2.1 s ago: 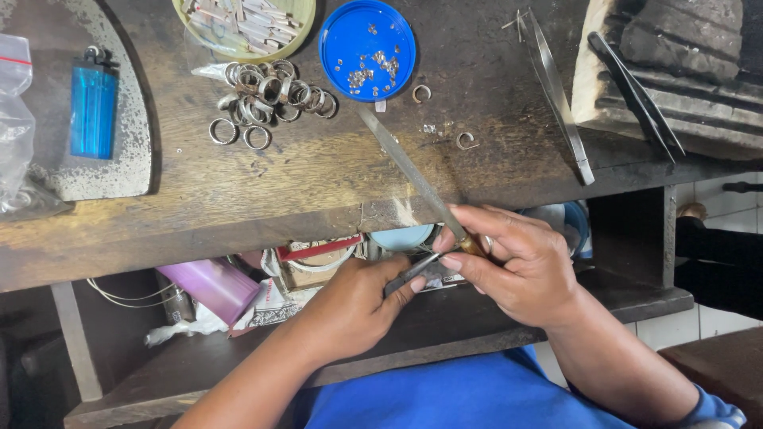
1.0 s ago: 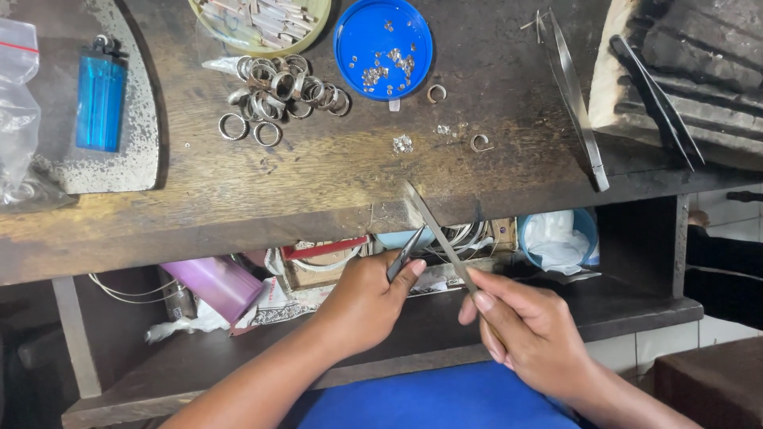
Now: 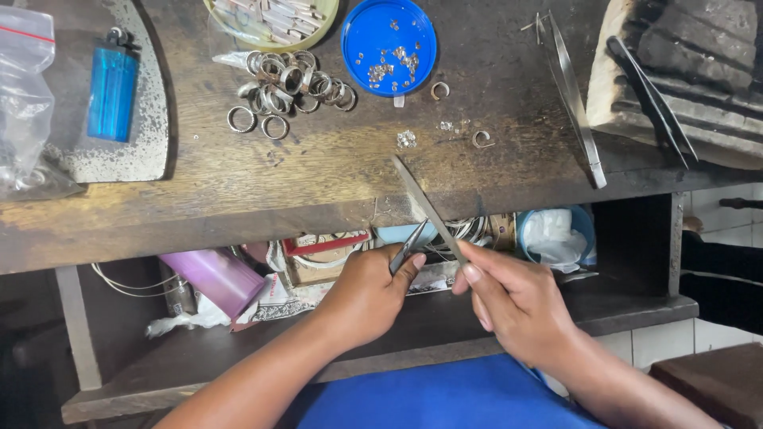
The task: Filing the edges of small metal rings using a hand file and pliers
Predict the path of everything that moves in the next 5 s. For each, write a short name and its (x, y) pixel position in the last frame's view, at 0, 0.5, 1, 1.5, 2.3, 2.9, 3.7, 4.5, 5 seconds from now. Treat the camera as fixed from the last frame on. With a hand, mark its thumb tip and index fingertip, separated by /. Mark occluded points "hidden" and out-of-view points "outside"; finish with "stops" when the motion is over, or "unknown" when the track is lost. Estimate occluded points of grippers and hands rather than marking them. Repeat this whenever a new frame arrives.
hand file with wooden handle: (460, 257) (469, 269) (470, 258) (470, 258) (490, 275) (491, 280) (480, 221) (469, 242) (471, 246)
needle-nose pliers: (401, 256) (401, 256) (401, 255) (401, 256) (401, 255) (402, 256) (400, 263) (409, 282) (409, 285)
tiny silver ring piece: (427, 220) (429, 220) (430, 219) (430, 221) (430, 221) (431, 221) (434, 235) (452, 263) (454, 266)
left hand: (421, 257)/(413, 274) (418, 256)/(408, 278) (417, 257)/(404, 280) (417, 255)/(409, 281) (418, 257)/(416, 274) (418, 258)/(418, 271) (419, 265)/(408, 279) (423, 287)/(410, 291) (433, 291)/(414, 293)
right hand: (473, 275)/(455, 241) (482, 288)/(464, 254) (485, 276)/(465, 245) (487, 273)/(465, 246) (501, 289)/(481, 259) (503, 291)/(482, 263) (489, 243)/(474, 206) (459, 266)/(454, 218) (457, 273)/(459, 221)

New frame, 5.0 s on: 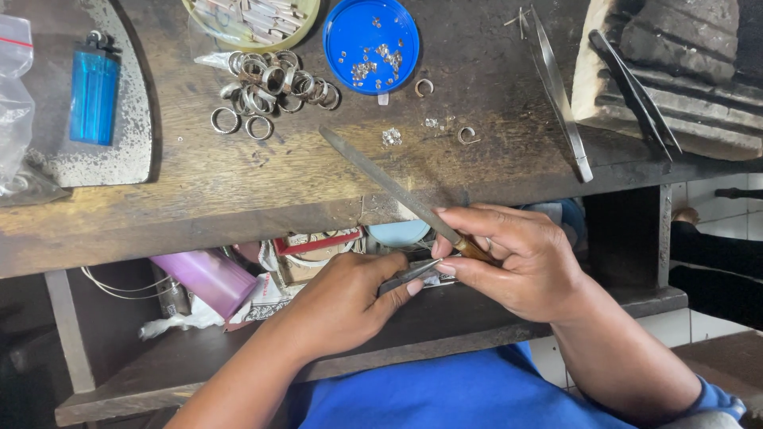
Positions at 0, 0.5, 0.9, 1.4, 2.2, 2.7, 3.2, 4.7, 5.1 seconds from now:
hand file with wooden handle: (455, 240) (456, 239) (457, 239) (455, 238) (453, 268) (442, 253) (445, 249) (456, 239) (454, 240)
needle-nose pliers: (397, 280) (398, 281) (399, 282) (397, 277) (387, 255) (389, 253) (390, 252) (398, 283) (398, 283)
tiny silver ring piece: (440, 260) (440, 262) (441, 262) (440, 257) (414, 219) (413, 218) (415, 217) (441, 265) (439, 264)
left hand: (420, 286)/(402, 288) (418, 286)/(401, 289) (417, 287)/(397, 288) (413, 283)/(397, 283) (406, 253)/(395, 271) (408, 252)/(413, 257) (408, 252)/(409, 259) (420, 290)/(408, 290) (419, 289)/(407, 288)
right hand: (443, 267)/(443, 215) (444, 265)/(446, 216) (444, 268)/(447, 217) (441, 263)/(444, 212) (467, 284)/(447, 250) (456, 273)/(439, 235) (458, 263)/(441, 228) (443, 273)/(446, 216) (443, 272)/(443, 216)

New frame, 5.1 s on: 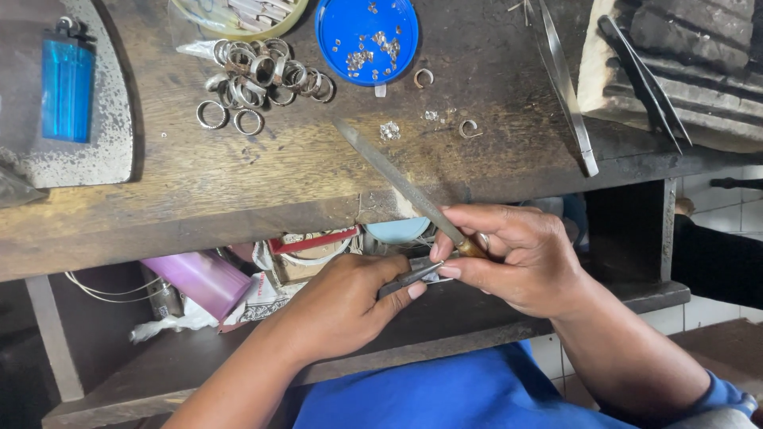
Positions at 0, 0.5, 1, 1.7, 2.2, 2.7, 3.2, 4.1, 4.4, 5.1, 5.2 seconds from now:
hand file with wooden handle: (458, 238) (457, 232) (456, 227) (475, 245) (454, 263) (455, 261) (469, 250) (446, 249) (464, 280) (474, 224) (481, 228)
needle-nose pliers: (399, 284) (397, 276) (398, 273) (383, 253) (384, 252) (385, 253) (385, 254) (387, 252) (388, 251) (384, 259) (389, 268)
tiny silver ring piece: (442, 263) (440, 253) (439, 248) (413, 219) (412, 214) (411, 216) (412, 215) (414, 213) (415, 214) (415, 228) (430, 240)
left hand: (422, 290)/(409, 288) (418, 280)/(401, 286) (418, 279)/(404, 280) (401, 252)/(393, 267) (403, 252)/(398, 271) (403, 252)/(398, 271) (404, 253)/(400, 273) (407, 253)/(399, 275) (406, 253)/(405, 270) (404, 262)/(391, 281) (408, 274)/(395, 285)
right hand: (446, 272)/(447, 214) (446, 262)/(443, 204) (445, 258)/(446, 201) (480, 265)/(467, 220) (467, 284)/(448, 248) (469, 279)/(449, 243) (483, 272)/(464, 233) (459, 271)/(441, 234) (475, 295)/(455, 259) (480, 248)/(468, 203) (472, 255)/(466, 208)

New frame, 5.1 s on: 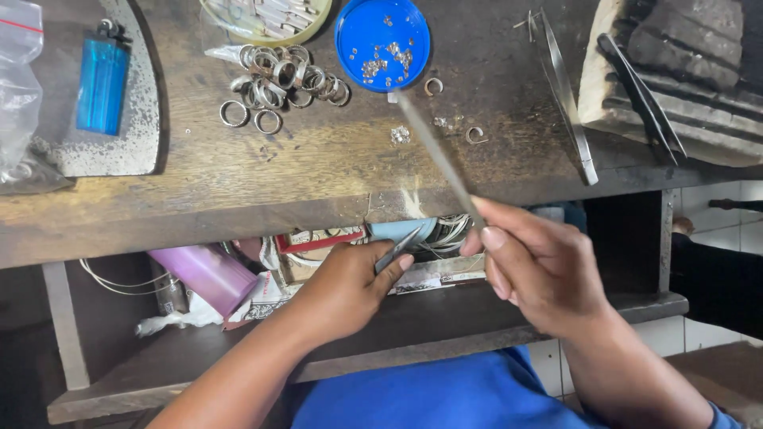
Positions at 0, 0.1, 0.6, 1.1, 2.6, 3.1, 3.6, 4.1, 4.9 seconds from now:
hand file with wooden handle: (478, 222) (485, 226) (464, 243) (464, 243) (465, 242) (475, 247) (468, 271) (456, 256) (472, 226)
needle-nose pliers: (390, 256) (394, 265) (399, 284) (402, 283) (401, 281) (385, 249) (388, 247) (387, 247) (397, 268)
tiny silver ring piece: (421, 228) (434, 238) (447, 267) (448, 267) (447, 265) (419, 219) (421, 217) (420, 218) (438, 245)
left hand: (409, 259)/(396, 278) (413, 271)/(400, 282) (422, 293)/(404, 294) (421, 294)/(406, 290) (420, 292)/(398, 289) (400, 249)/(390, 257) (403, 246)/(390, 262) (403, 246)/(390, 265) (418, 272)/(398, 283)
right hand: (484, 245)/(473, 201) (475, 253)/(470, 207) (448, 264)/(448, 225) (445, 266)/(445, 228) (444, 266)/(447, 225) (476, 267)/(473, 220) (481, 284)/(462, 250) (470, 273)/(450, 238) (458, 250)/(459, 199)

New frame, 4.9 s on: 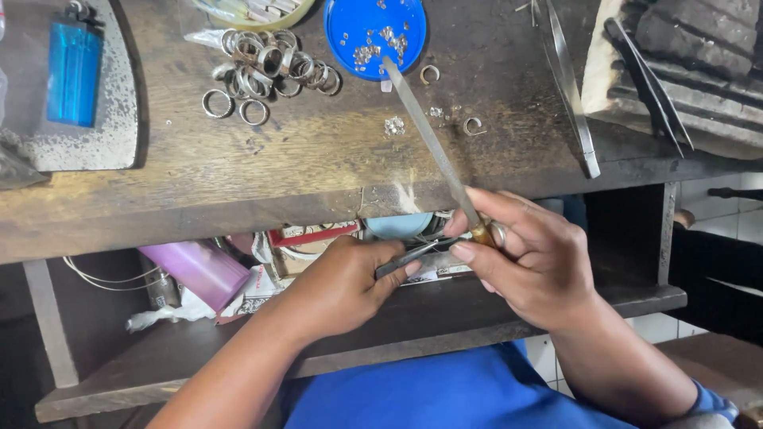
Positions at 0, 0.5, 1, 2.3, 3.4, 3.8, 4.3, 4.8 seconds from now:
hand file with wooden handle: (473, 222) (467, 230) (468, 228) (466, 268) (461, 252) (453, 242) stops
needle-nose pliers: (395, 263) (399, 276) (400, 274) (387, 244) stops
tiny silver ring piece: (438, 240) (448, 258) (448, 254) (421, 212) stops
left hand: (417, 268)/(395, 279) (424, 284)/(409, 281) (423, 283)/(404, 283) (402, 244)/(390, 258) (401, 245)/(394, 262) (400, 245)/(390, 265) (400, 244)/(382, 271) (399, 246)/(389, 260)
right hand: (459, 246)/(460, 193) (444, 257)/(446, 235) (448, 256)/(448, 214) (481, 280)/(461, 246) (476, 264)/(454, 232) (469, 258)/(447, 228) (472, 252)/(452, 222) (471, 258)/(449, 227)

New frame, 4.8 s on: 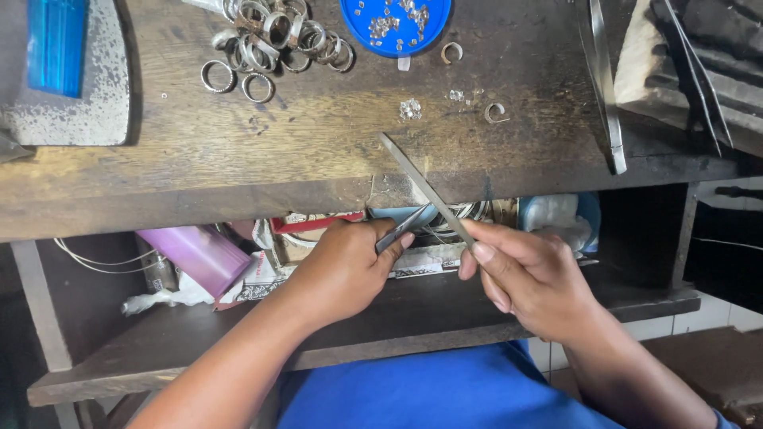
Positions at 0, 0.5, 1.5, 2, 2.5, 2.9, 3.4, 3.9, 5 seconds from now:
hand file with wooden handle: (469, 241) (473, 245) (475, 249) (545, 193) (568, 100) (591, 129) stops
needle-nose pliers: (391, 237) (391, 237) (391, 237) (396, 241) (397, 249) (409, 272) (410, 269) (356, 215) (350, 211)
tiny silver ring piece: (430, 204) (429, 204) (429, 204) (437, 213) (437, 224) hidden hidden hidden hidden
left hand: (407, 239)/(396, 254) (407, 238)/(401, 250) (408, 238)/(399, 253) (411, 246)/(388, 261) (413, 249)/(398, 262) (436, 275)/(407, 288) (442, 278)/(418, 284) (417, 223)/(390, 254) (407, 208)/(389, 235)
right hand: (484, 256)/(462, 223) (488, 258)/(466, 224) (488, 265)/(469, 230) (555, 211)/(550, 163) (578, 159)/(576, 107) (461, 258)/(459, 243) (509, 206)/(502, 239) (498, 159)/(505, 229) (488, 191)/(456, 186)

